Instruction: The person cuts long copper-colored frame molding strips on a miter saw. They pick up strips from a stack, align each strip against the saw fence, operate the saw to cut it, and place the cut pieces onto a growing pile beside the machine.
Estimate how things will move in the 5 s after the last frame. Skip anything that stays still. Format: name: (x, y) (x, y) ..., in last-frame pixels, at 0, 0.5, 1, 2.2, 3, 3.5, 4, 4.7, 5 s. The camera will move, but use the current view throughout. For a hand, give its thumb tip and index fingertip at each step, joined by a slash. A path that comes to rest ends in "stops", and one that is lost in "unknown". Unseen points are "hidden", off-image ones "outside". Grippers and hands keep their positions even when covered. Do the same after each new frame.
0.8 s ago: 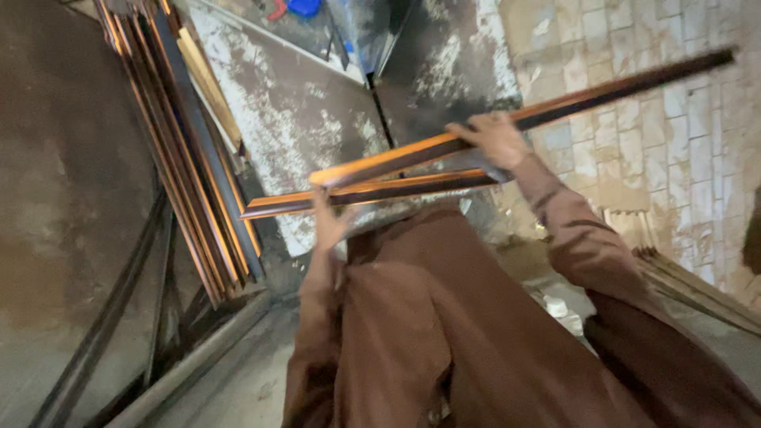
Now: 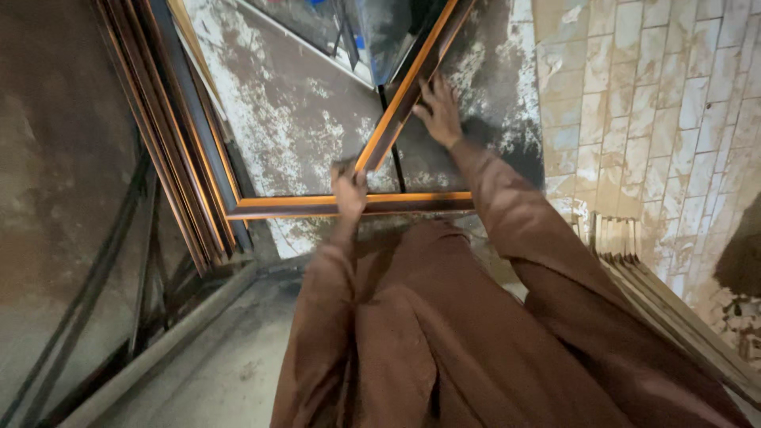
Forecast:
long copper and dark brown molding strip: (419, 74) (409, 65) (411, 65) outside (472, 110) (444, 141) (320, 115) (305, 66) (305, 65)
left hand: (366, 165)/(359, 152) (374, 121)/(365, 115) (370, 123)/(361, 117) (315, 132)/(308, 133) (364, 213)/(335, 183) (317, 216)/(299, 204) (175, 84)/(145, 76) (257, 22)/outside (238, 8)/outside
right hand: (403, 100)/(414, 59) (400, 84)/(416, 21) (408, 84)/(420, 22) (413, 26)/outside (392, 184)/(384, 154) (353, 195)/(349, 161) (481, 163)/(497, 134) (461, 182)/(464, 157) (450, 177)/(453, 151)

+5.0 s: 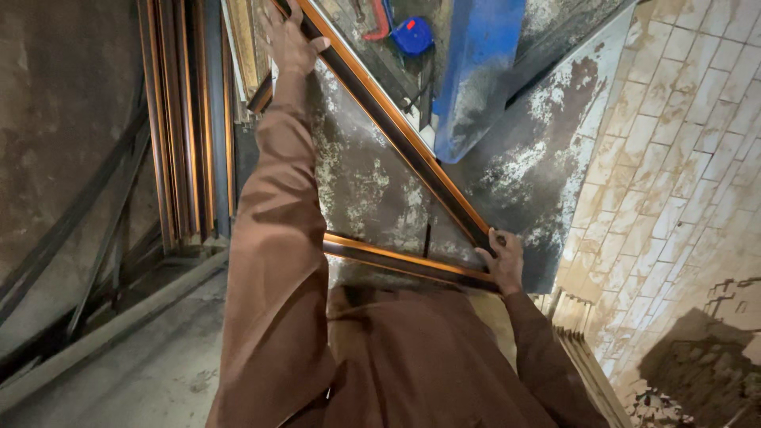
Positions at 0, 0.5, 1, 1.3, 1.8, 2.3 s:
long copper and dark brown molding strip: (380, 109) (390, 122) (397, 129) (400, 96) (377, 4) (333, 165)
short copper and dark brown molding piece: hidden hidden hidden hidden (501, 167) (562, 244)
left hand: (335, 35)/outside (361, 75)/(322, 22) (410, 126)/(372, 71) (418, 93)/(377, 25) (422, 52)/outside (426, 219)/(384, 179)
right hand: (477, 252)/(489, 230) (473, 248)/(486, 228) (496, 252)/(508, 244) (503, 230)/(516, 224) (525, 201)/(536, 192) (556, 298)/(560, 292)

